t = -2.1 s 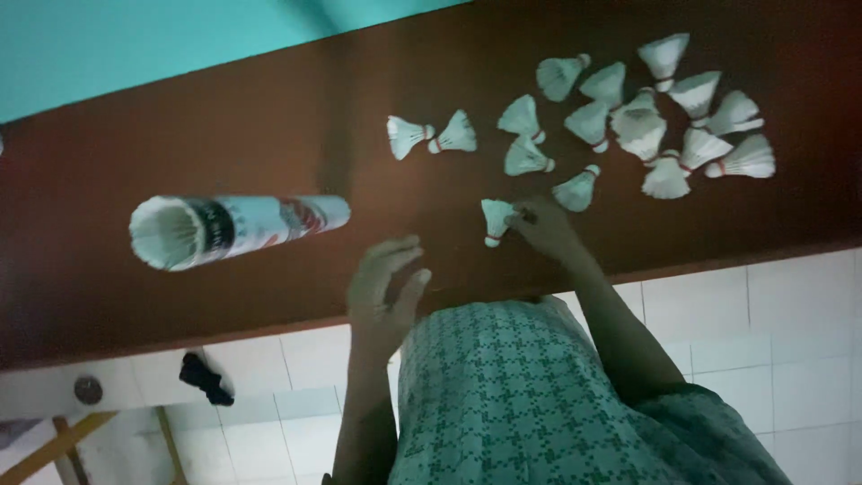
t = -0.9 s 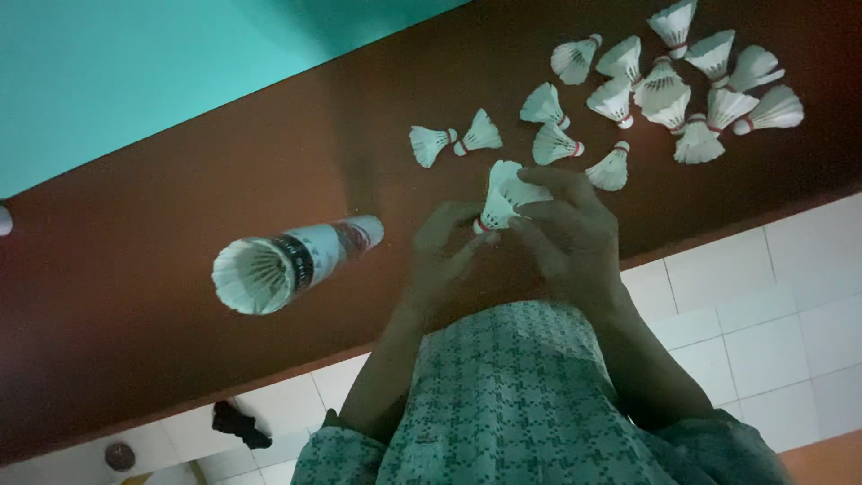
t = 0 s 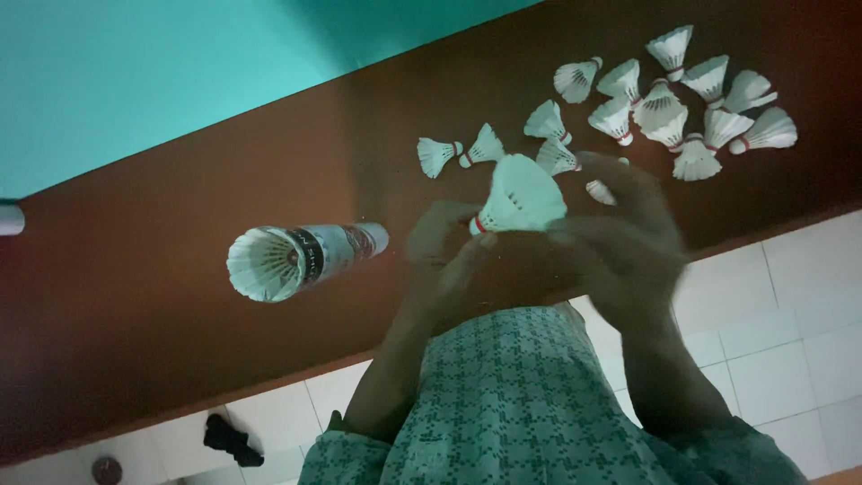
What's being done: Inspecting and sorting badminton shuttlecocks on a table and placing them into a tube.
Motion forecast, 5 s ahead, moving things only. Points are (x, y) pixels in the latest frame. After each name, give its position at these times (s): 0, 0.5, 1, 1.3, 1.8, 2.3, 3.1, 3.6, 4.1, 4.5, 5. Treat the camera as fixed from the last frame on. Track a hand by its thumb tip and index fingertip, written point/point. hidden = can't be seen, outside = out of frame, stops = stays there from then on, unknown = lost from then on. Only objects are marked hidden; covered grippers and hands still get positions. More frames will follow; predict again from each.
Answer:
white feather shuttlecock with red band: (517, 199) (559, 213) (550, 215) (541, 217) (537, 225) (528, 218) (536, 230) (543, 239) (528, 238) (539, 238) (543, 241)
left hand: (491, 237)/(487, 215) (525, 265)/(513, 222) (512, 260)/(511, 225) (503, 266)/(496, 221) (510, 263)/(494, 225) (501, 257)/(480, 221) (495, 261)/(477, 232) (500, 273)/(480, 239) (490, 277)/(471, 243) (505, 269)/(490, 236) (507, 280)/(491, 240)
right hand: (556, 237)/(557, 234) (549, 252)/(552, 220) (544, 263)/(562, 253) (628, 259)/(636, 265) (545, 260)/(555, 239) (619, 255)/(632, 205) (514, 267)/(521, 231) (527, 275)/(540, 245) (512, 285)/(515, 242) (509, 278)/(547, 181) (526, 279)/(533, 233)

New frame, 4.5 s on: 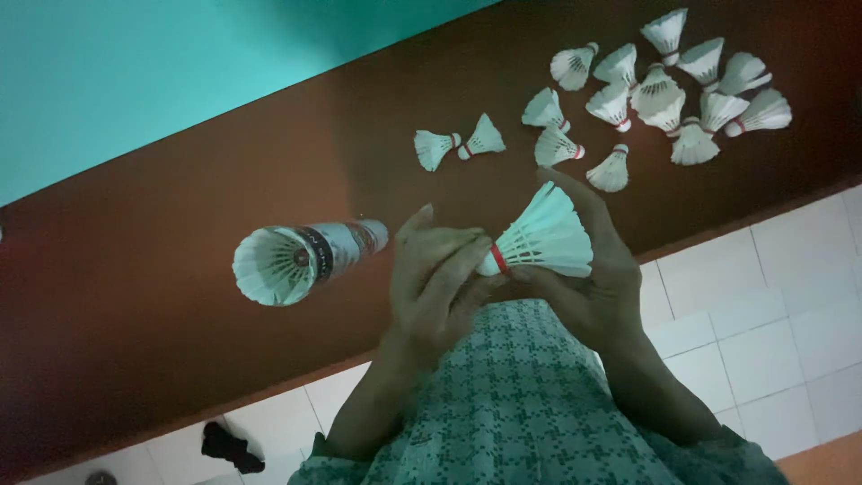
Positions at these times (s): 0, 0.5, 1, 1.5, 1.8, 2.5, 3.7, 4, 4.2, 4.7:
white feather shuttlecock with red band: (541, 238) (547, 242) (545, 245) (531, 258) (524, 245) (512, 249) (502, 245) (490, 248) (479, 238) (497, 236)
left hand: (509, 271)/(493, 238) (512, 283)/(495, 243) (503, 275)/(492, 248) (495, 292)/(478, 254) (492, 281)/(471, 245) (495, 277)/(475, 243) (480, 284)/(460, 243) (469, 278)/(447, 243) (461, 272)/(436, 238) (479, 272)/(452, 240)
right hand: (512, 279)/(549, 181) (530, 280)/(536, 234) (527, 294)/(548, 185) (510, 291)/(515, 256) (516, 292)/(510, 242) (495, 288)/(513, 271) (513, 291)/(523, 270) (540, 292)/(546, 293) (577, 290)/(584, 287) (510, 281)/(522, 276)

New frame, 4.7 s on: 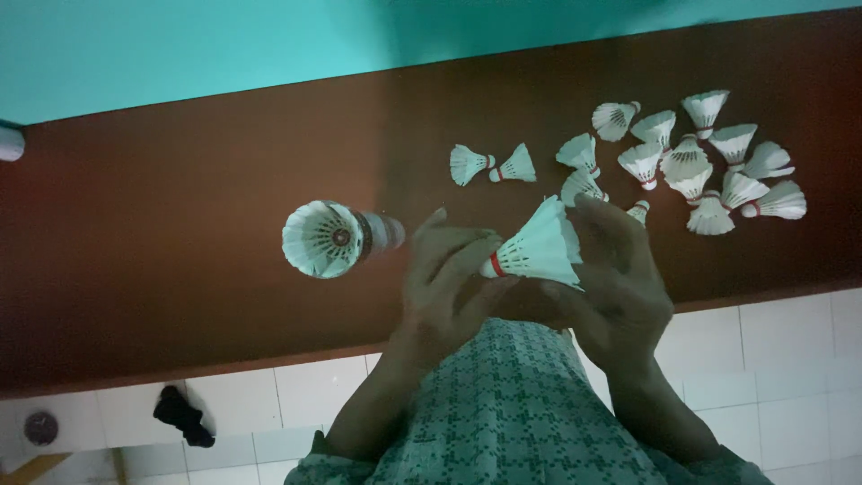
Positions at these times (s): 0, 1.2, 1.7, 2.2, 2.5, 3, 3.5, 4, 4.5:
white feather shuttlecock with red band: (539, 247) (537, 233) (542, 239) (549, 237) (556, 242) (540, 244) (549, 240) (552, 244) (537, 230)
left hand: (515, 278)/(497, 243) (512, 259)/(497, 230) (516, 265)/(503, 237) (524, 263)/(509, 238) (531, 275)/(510, 238) (524, 276)/(501, 244) (529, 273)/(506, 246) (531, 273)/(510, 246) (518, 261)/(497, 239)
right hand: (544, 291)/(555, 289) (638, 270)/(639, 281) (550, 280)/(560, 272) (560, 286)/(560, 253) (560, 279)/(565, 259) (574, 267)/(584, 266) (539, 269)/(576, 218) (556, 259)/(572, 225) (536, 283)/(559, 248)

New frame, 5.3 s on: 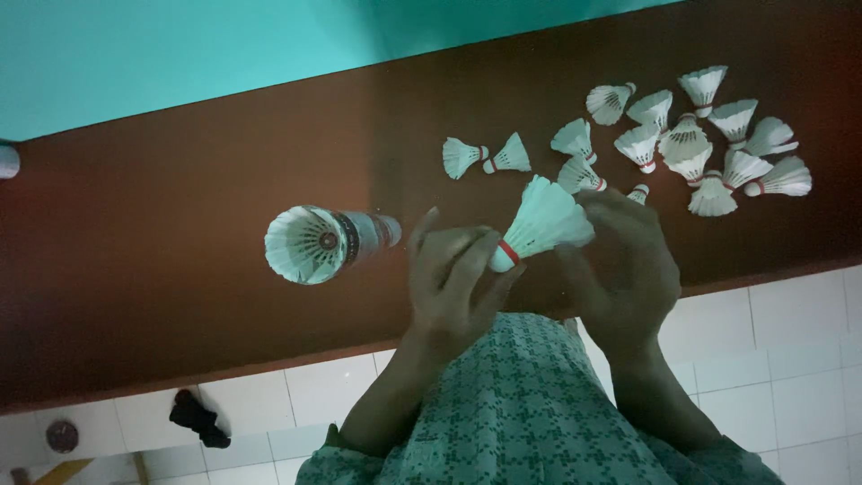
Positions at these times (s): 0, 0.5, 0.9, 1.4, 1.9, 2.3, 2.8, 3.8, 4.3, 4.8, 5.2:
white feather shuttlecock with red band: (541, 224) (540, 233) (546, 231) (596, 218) (564, 217) (563, 226) (527, 211) (533, 212) (549, 222) stops
left hand: (522, 261)/(500, 235) (500, 259)/(502, 246) (502, 253)/(499, 248) (525, 290)/(514, 234) (524, 257)/(503, 211) (523, 266)/(503, 227) (493, 263)/(475, 226) (499, 263)/(479, 232) (517, 269)/(496, 239) (515, 264)/(505, 238) (518, 265)/(510, 242)
right hand: (560, 233)/(581, 210) (587, 261)/(585, 263) (568, 275)/(563, 251) (621, 269)/(623, 260) (561, 242)/(573, 220) (554, 258)/(567, 231) (618, 265)/(615, 232) (656, 237)/(655, 238) (591, 258)/(601, 259) (558, 256)/(556, 228) (605, 244)/(604, 253)

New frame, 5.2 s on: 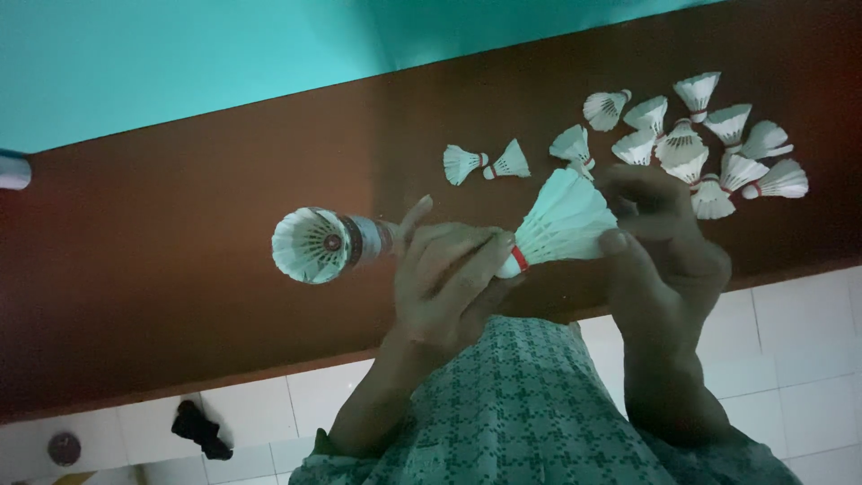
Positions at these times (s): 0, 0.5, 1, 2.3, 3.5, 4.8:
white feather shuttlecock with red band: (558, 224) (553, 239) (555, 250) (561, 244) (539, 243) (487, 245)
left hand: (521, 267)/(514, 244) (508, 283)/(490, 241) (508, 293)/(493, 248) (522, 287)/(508, 237) (516, 273)/(501, 230) (456, 302)/(439, 256)
right hand: (608, 246)/(607, 256) (545, 284)/(553, 255) (529, 292)/(544, 262) (540, 291)/(550, 259) (526, 278)/(526, 252) (524, 265)/(529, 240)

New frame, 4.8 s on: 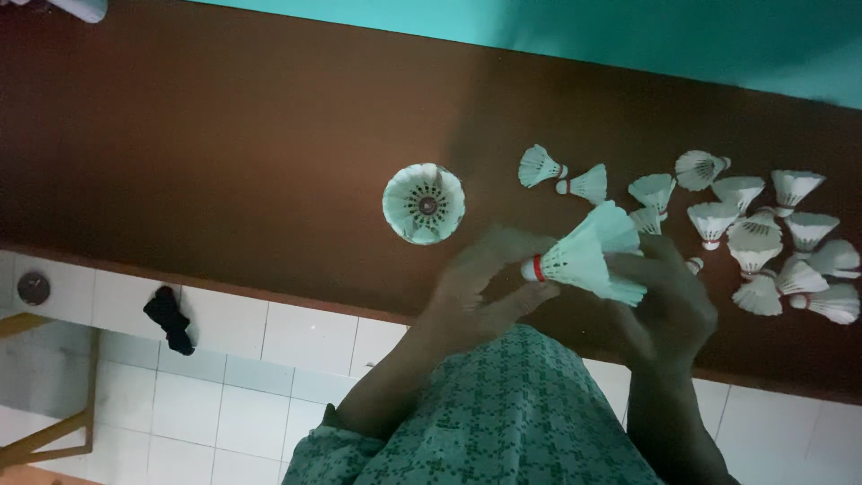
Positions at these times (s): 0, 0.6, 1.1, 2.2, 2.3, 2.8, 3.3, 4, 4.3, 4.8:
white feather shuttlecock with red band: (587, 255) (535, 247) (443, 172) (415, 192) (418, 191) (429, 196) (427, 203) (423, 199) (440, 199) (440, 199)
left hand: (552, 298)/(554, 248) (478, 304)/(455, 251) (411, 232)/(394, 190) (401, 232)/(384, 187) (401, 221)/(384, 182) (401, 217)/(394, 186) (444, 254)/(424, 226) (437, 234)/(425, 208) (427, 270)/(407, 229) (599, 248)/(598, 229)
right hand: (603, 285)/(618, 264) (549, 282)/(555, 263) (465, 219)/(457, 196) (440, 212)/(438, 193) (447, 224)/(431, 207) (423, 218)/(430, 210) (416, 269)/(426, 223) (431, 246)/(438, 209) (540, 255)/(545, 211) (636, 204)/(644, 199)

